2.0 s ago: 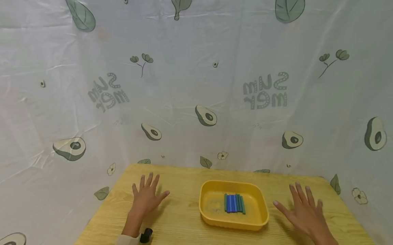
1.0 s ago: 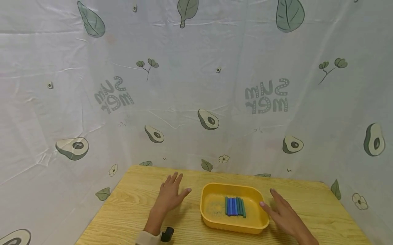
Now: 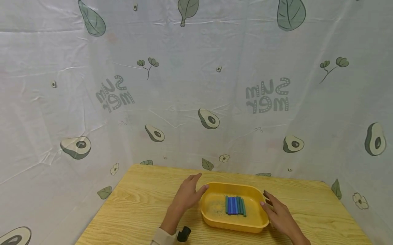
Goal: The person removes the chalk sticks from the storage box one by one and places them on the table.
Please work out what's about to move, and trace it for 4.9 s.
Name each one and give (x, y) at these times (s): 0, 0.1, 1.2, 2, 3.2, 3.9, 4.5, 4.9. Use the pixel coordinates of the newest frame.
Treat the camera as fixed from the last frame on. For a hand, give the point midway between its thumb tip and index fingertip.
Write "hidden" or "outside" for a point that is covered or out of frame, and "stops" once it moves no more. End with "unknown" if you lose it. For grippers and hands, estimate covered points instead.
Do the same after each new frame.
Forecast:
left hand: (209, 180) (211, 180) (229, 188) (232, 194) (231, 202) (231, 201) (232, 199) (229, 195)

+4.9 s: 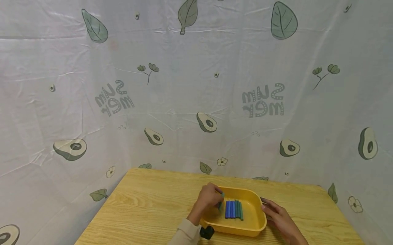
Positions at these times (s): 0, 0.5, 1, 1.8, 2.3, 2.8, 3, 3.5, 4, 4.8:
green chalk stick: (221, 201) (215, 197) (201, 190) (189, 194) (183, 198) (180, 203) stops
left hand: (226, 197) (220, 192) (207, 186) (194, 190) (186, 194) (184, 198) (184, 198) (184, 199) (183, 199) (188, 191)

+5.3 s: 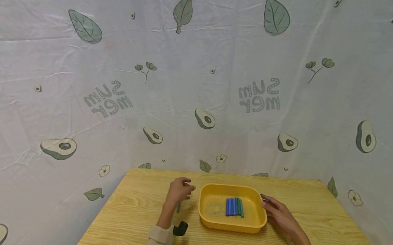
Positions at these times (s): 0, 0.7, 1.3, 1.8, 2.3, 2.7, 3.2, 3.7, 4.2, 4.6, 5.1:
left hand: (197, 184) (214, 185) (223, 190) (229, 193) (231, 200) (232, 203) (231, 204) (231, 204) (231, 202) (231, 200) (230, 197)

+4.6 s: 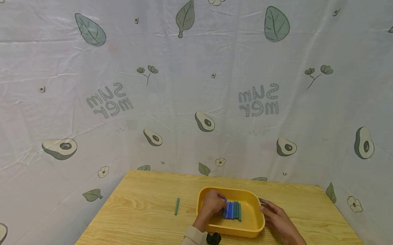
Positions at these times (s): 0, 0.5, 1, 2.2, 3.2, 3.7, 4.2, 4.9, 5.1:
blue chalk stick: (225, 208) (223, 204) (220, 201) (199, 196) (178, 200) (175, 203) stops
left hand: (230, 203) (228, 200) (226, 197) (204, 191) (182, 195) (179, 198) (178, 199) (179, 198) (181, 195)

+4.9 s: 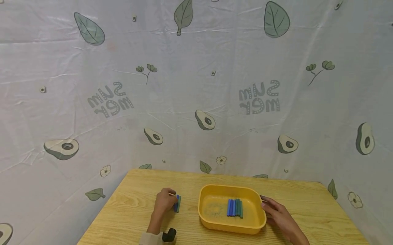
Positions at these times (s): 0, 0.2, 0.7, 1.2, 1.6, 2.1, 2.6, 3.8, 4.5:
left hand: (180, 196) (182, 193) (193, 189) (208, 188) (219, 188) (228, 193) (234, 197) (229, 204) (233, 201)

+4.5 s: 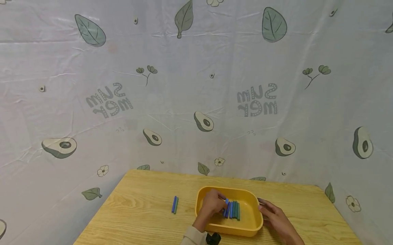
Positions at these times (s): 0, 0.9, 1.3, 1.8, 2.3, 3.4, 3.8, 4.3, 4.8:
light blue chalk stick: (225, 207) (214, 197) (207, 194) (193, 194) (181, 198) (172, 202) stops
left hand: (231, 203) (219, 192) (211, 190) (198, 190) (184, 194) (175, 198) (174, 199) (175, 198) (181, 194)

